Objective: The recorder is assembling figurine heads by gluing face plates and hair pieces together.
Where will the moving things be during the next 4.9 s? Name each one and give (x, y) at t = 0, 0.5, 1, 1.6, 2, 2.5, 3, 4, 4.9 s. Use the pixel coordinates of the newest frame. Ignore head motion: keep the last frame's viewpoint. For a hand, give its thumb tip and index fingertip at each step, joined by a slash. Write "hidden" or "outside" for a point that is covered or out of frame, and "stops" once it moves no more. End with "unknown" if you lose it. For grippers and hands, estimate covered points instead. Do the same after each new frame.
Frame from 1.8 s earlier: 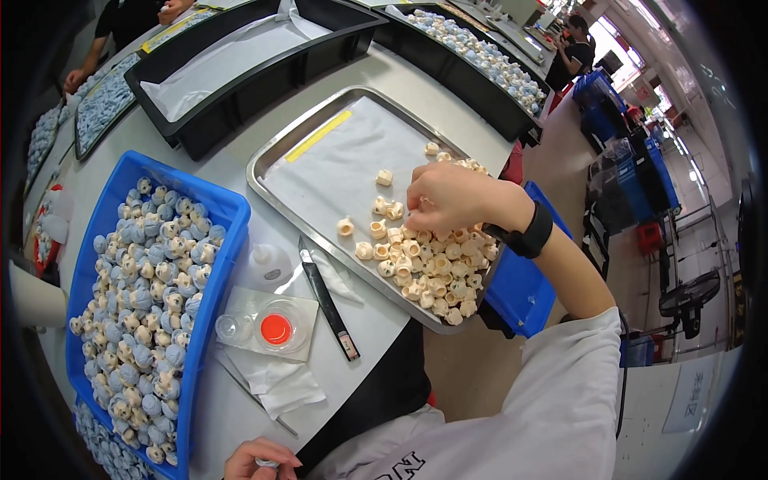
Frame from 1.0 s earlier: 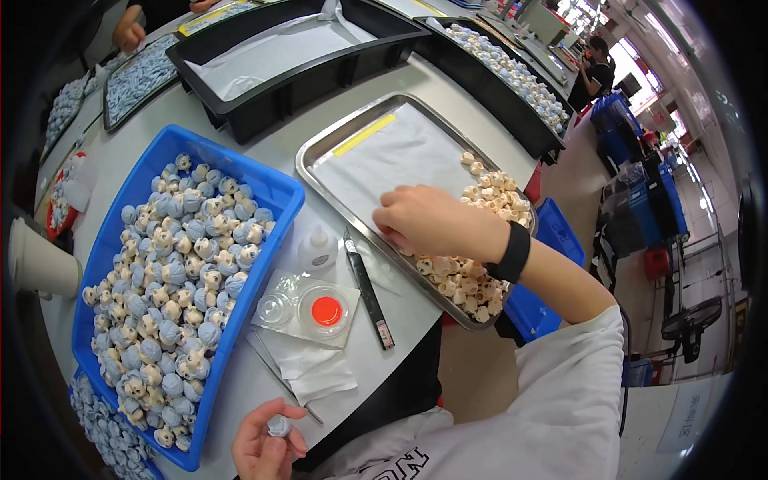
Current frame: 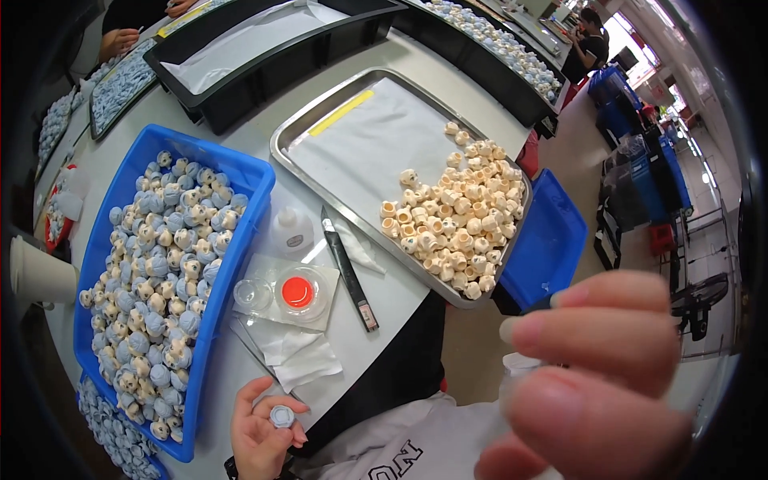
metal tray of face plates: (402, 184) (402, 184) (388, 171) (345, 134) stops
light blue hair piece: (282, 416) (285, 417) (292, 416) (291, 417) (291, 419) (292, 421) (294, 427) (298, 426) hidden
left hand: (290, 429)/(271, 375) (293, 430)/(292, 396) (299, 429)/(297, 395) (297, 427)/(294, 393) (297, 431)/(295, 398) (299, 434)/(297, 399) (301, 440)/(300, 403) (305, 439)/(303, 403) (315, 439)/(316, 404)
right hand: (472, 451)/(509, 389) (520, 253)/(493, 243) (498, 237)/(479, 228) (476, 196)/(450, 187) (470, 204)/(448, 196) (460, 206)/(440, 226) (451, 209)/(456, 243) (452, 214)/(445, 237) (217, 64)/(247, 41)

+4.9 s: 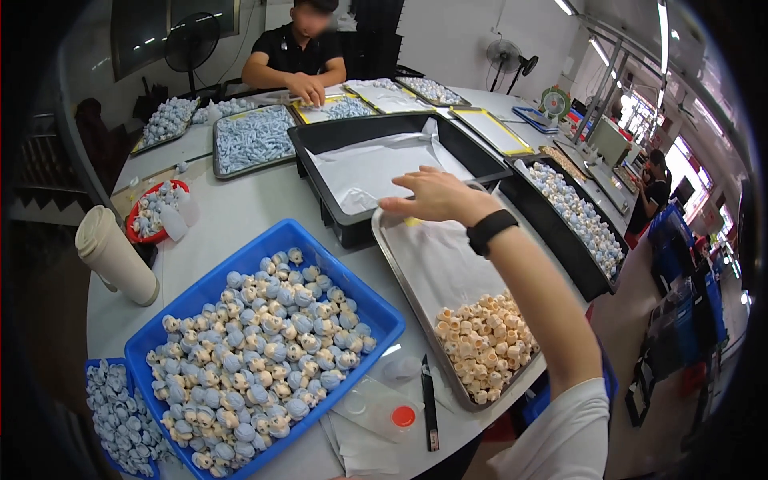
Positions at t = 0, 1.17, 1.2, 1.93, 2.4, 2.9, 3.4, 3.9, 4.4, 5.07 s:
light blue hair piece: hidden outside outside outside outside outside outside outside outside (243, 468)
cream face plate: hidden hidden hidden outside (463, 459) (411, 418) (417, 422) outside outside (247, 479)
left hand: outside outside outside outside outside/(357, 476) outside outside/(341, 463) outside/(342, 471) outside outside/(253, 458)
right hand: (384, 204)/(403, 184) (503, 406)/(519, 389) (496, 409)/(513, 393) outside (466, 469)/(478, 441) (412, 430)/(411, 407) (405, 437)/(424, 414) outside outside outside

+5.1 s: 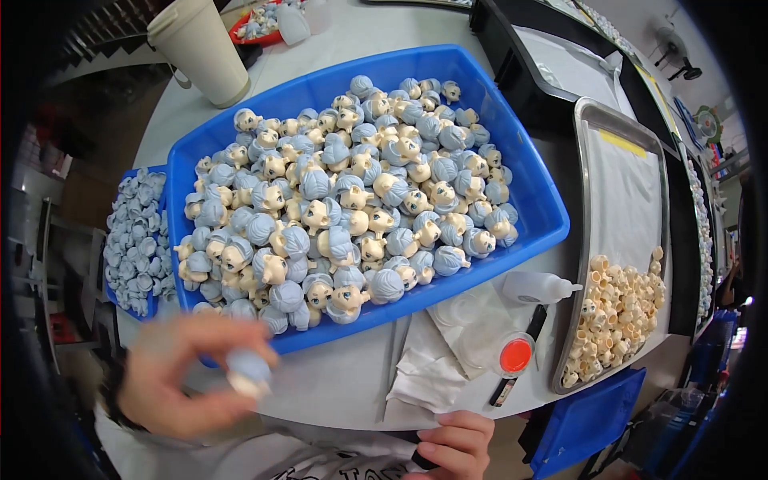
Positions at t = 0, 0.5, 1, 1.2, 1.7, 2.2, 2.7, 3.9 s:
left hand: (269, 397)/(274, 353) (301, 296)/(333, 127) (315, 286)/(354, 197) (338, 230)/(376, 142) (397, 210)/(440, 90) (283, 305)/(321, 222) (419, 178)/(442, 130) (414, 116)/(421, 107)
right hand: (399, 477)/(422, 446) (425, 455)/(433, 452) (415, 444)/(419, 440) (414, 439)/(418, 437) (421, 433)/(426, 429) (418, 432)/(422, 428) (417, 430)/(421, 424) (409, 420)/(409, 416)

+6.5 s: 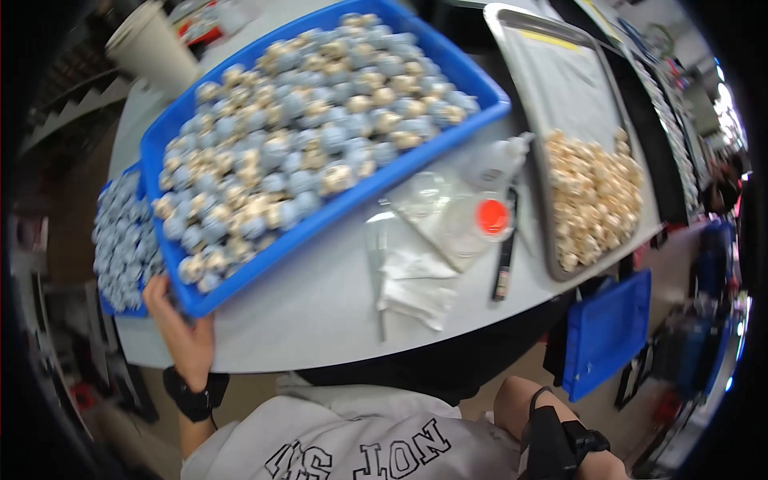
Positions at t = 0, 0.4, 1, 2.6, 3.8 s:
blue bin of figurine heads: (300, 138) (306, 138) (315, 132) stops
cream face plate: hidden hidden (578, 241) hidden (505, 234)
light blue hair piece: hidden hidden hidden (387, 334) (380, 304)
light blue hair piece: hidden hidden hidden (356, 337) (329, 308)
left hand: (200, 302)/(166, 279) (189, 305)/(173, 291) (174, 311)/(156, 296) (403, 353)/(395, 309) (362, 313)/(379, 281)
right hand: (653, 470)/(659, 466) (653, 316)/(663, 308) (571, 243)/(589, 243) (401, 334)/(392, 308) (500, 255)/(504, 214)

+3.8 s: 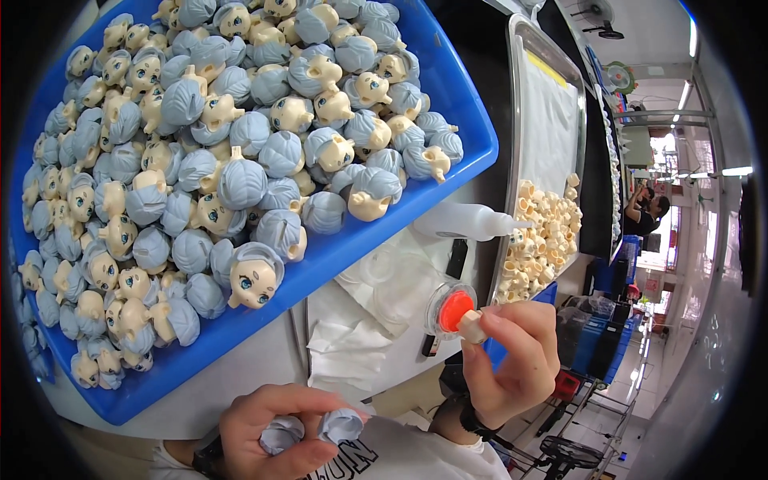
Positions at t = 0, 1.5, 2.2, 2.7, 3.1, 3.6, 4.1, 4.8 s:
cream face plate: (473, 326) (201, 433) hidden hidden hidden hidden hidden hidden
light blue hair piece: (342, 426) (235, 442) hidden hidden hidden hidden hidden hidden
light blue hair piece: (281, 436) (272, 475) (307, 429) (364, 454) (328, 457) (349, 438) (344, 430) (344, 418)
cream face plate: hidden hidden hidden hidden (348, 468) (473, 326) (470, 320) (364, 427)
light blue hair piece: hidden hidden hidden hidden hidden (297, 437) (286, 429) (283, 431)
left hand: (328, 445)/(329, 387) (214, 476)/(274, 395) (318, 443)/(341, 417) outside/(402, 447) outside/(356, 452) (354, 465)/(358, 405) (335, 450)/(339, 392) (348, 442)/(340, 387)
right hand: (459, 339)/(482, 314) (532, 409)/(547, 383) (568, 178)/(575, 175) (480, 472)/(481, 463) outside/(379, 478) (471, 343)/(489, 308) (459, 341)/(486, 310) (346, 441)/(378, 415)

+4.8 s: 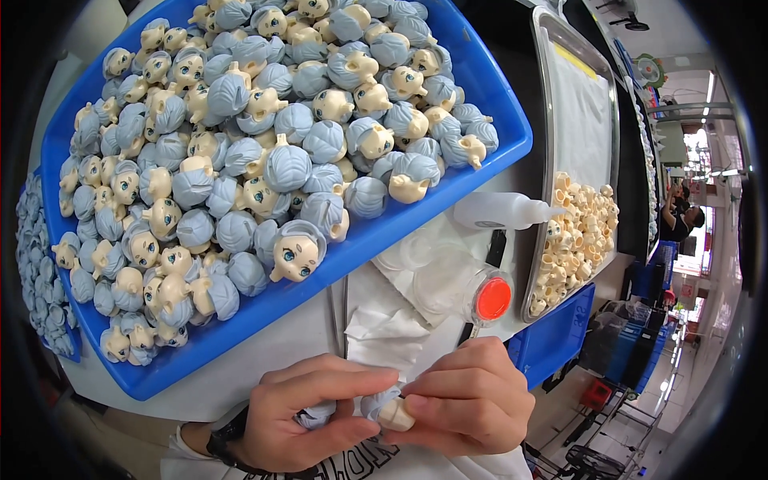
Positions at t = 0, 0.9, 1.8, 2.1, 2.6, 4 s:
light blue hair piece: (314, 414) (333, 412) (336, 398) (348, 425) (377, 434) (373, 412)
light blue hair piece: hidden hidden (346, 430) (310, 430) (326, 441) (323, 414)
left hand: (379, 429)/(377, 374) (380, 422)/(370, 340) (299, 430)/(331, 320) (365, 464)/(363, 393) (383, 469)/(402, 421) (368, 430)/(386, 381)
right hand: (377, 429)/(413, 402) (364, 422)/(396, 374) (631, 195)/(631, 192) (603, 186)/(611, 185) (407, 468)/(444, 463) (510, 325)/(523, 300)

